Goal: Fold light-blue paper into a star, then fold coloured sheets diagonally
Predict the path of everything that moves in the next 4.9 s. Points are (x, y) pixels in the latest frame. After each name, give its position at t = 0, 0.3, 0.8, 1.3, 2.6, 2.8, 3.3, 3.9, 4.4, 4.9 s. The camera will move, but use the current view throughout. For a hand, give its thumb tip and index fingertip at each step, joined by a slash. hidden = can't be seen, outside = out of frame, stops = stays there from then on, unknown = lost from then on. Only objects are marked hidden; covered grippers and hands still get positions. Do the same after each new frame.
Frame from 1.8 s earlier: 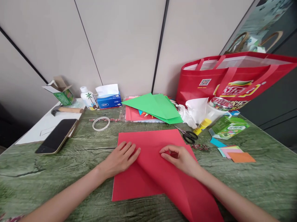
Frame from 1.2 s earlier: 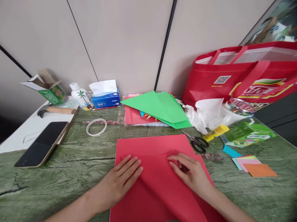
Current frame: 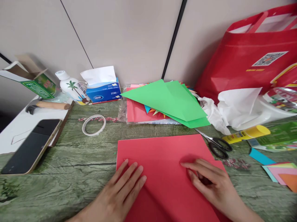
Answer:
right hand: (190, 172)/(183, 168) (190, 173)/(182, 168) (191, 173)/(182, 169) (191, 173)/(184, 169) (192, 170)/(185, 167) (193, 169)/(187, 170) (192, 169)/(190, 174) (193, 169)/(188, 172) (192, 173)/(185, 166) (192, 173)/(186, 167)

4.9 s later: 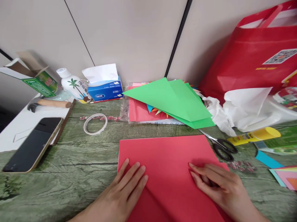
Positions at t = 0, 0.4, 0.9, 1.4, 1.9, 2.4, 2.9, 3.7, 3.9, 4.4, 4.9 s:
red paper sheet: (177, 197) (193, 210) (213, 218) (214, 217) (211, 216) (211, 216) outside outside outside (206, 217) (203, 212)
left hand: (127, 190)/(148, 179) (133, 185)/(146, 174) (152, 182)/(150, 168) (188, 191)/(177, 183) (198, 219)/(190, 180) outside/(201, 204) outside outside/(213, 207) outside/(185, 179) (159, 173)/(149, 145) (145, 163)/(141, 140)
right hand: (196, 176)/(189, 169) (199, 176)/(191, 168) (205, 182)/(195, 171) (203, 180)/(194, 170) (202, 179)/(194, 171) (202, 181)/(194, 172) (202, 181)/(194, 173) (203, 183)/(194, 172) (203, 183)/(195, 173) (203, 183)/(195, 174) (202, 181)/(194, 173)

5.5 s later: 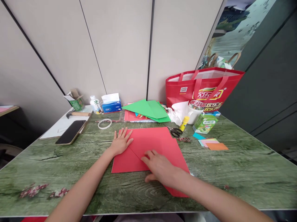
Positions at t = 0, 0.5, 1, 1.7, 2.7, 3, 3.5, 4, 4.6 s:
red paper sheet: (158, 159) (154, 131) (153, 103) (149, 110) stops
red paper sheet: (130, 161) (130, 161) (130, 161) (147, 150) (141, 149) (148, 150) (152, 156) (151, 156) (149, 154)
left hand: (132, 140)/(131, 131) (118, 133)/(119, 128) (123, 139)/(125, 132) (119, 135)/(121, 131) (111, 131)/(112, 127) (133, 149)/(137, 139) (130, 143)/(138, 141) (122, 148)/(133, 144) (120, 147)/(131, 142)
right hand: (146, 178)/(144, 161) (164, 138)/(153, 137) (144, 111)/(140, 110) (125, 182)/(124, 171) (145, 144)/(147, 137) (152, 140)/(151, 141) (150, 137)/(148, 140) (153, 140)/(148, 140) (154, 138)/(149, 137)

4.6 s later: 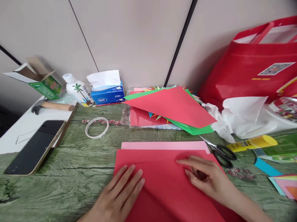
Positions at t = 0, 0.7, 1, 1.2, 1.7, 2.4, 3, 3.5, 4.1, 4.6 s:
left hand: (124, 196)/(145, 183) (125, 194)/(143, 183) (126, 197)/(143, 184) (125, 194)/(143, 182) (124, 192)/(143, 181) (125, 192)/(141, 179) (123, 192)/(142, 180) (121, 189)/(142, 179) (125, 192)/(141, 179) (125, 192)/(141, 179)
right hand: (188, 171)/(177, 164) (192, 168)/(182, 163) (191, 169)/(183, 164) (191, 168)/(183, 163) (191, 168)/(182, 164) (192, 168)/(184, 165) (191, 167)/(183, 165) (190, 165)/(183, 162) (191, 162)/(188, 166) (191, 163)/(187, 164)

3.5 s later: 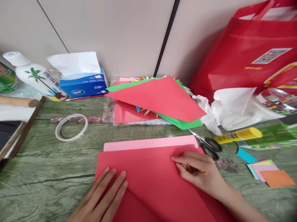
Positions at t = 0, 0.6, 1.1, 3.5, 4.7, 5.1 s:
red paper sheet: (162, 191) (163, 191) (163, 191) (161, 193) (194, 211) (192, 210)
left hand: (102, 203)/(128, 186) (108, 204)/(126, 186) (109, 203)/(126, 185) (98, 208)/(128, 187) (144, 208)/(135, 190) (152, 186)/(147, 181)
right hand: (180, 164)/(173, 161) (181, 161)/(178, 165) (180, 162)/(176, 163) (179, 164)/(178, 166) (183, 185)/(180, 172) (180, 191)/(187, 181)

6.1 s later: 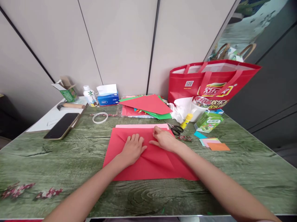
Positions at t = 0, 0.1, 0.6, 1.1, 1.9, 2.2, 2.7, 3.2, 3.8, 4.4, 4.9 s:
red paper sheet: (158, 155) (158, 155) (159, 156) (159, 154) (153, 151) (153, 152) (157, 155) (157, 155) (153, 152) (147, 91) (148, 104)
red paper sheet: (137, 170) (137, 170) (137, 170) (137, 170) (137, 170) (137, 170) (137, 170) (137, 170) (137, 170) (144, 153) (143, 148)
left hand: (144, 146)/(141, 143) (146, 147)/(143, 143) (154, 157)/(151, 144) (159, 161)/(155, 147) (174, 178)/(167, 158) (183, 204)/(168, 162) (135, 162)/(131, 142) (124, 152)/(115, 134) (123, 193)/(124, 175) (120, 181)/(122, 177) (122, 172)/(123, 174)
right hand: (151, 141)/(156, 140) (151, 141)/(155, 140) (153, 138)/(154, 139) (155, 138)/(153, 140) (154, 138)/(151, 140) (155, 138)/(151, 139) (155, 139)/(152, 140) (156, 139)/(152, 138) (151, 161)/(143, 155) (150, 100)/(142, 96) (129, 181)/(132, 169)

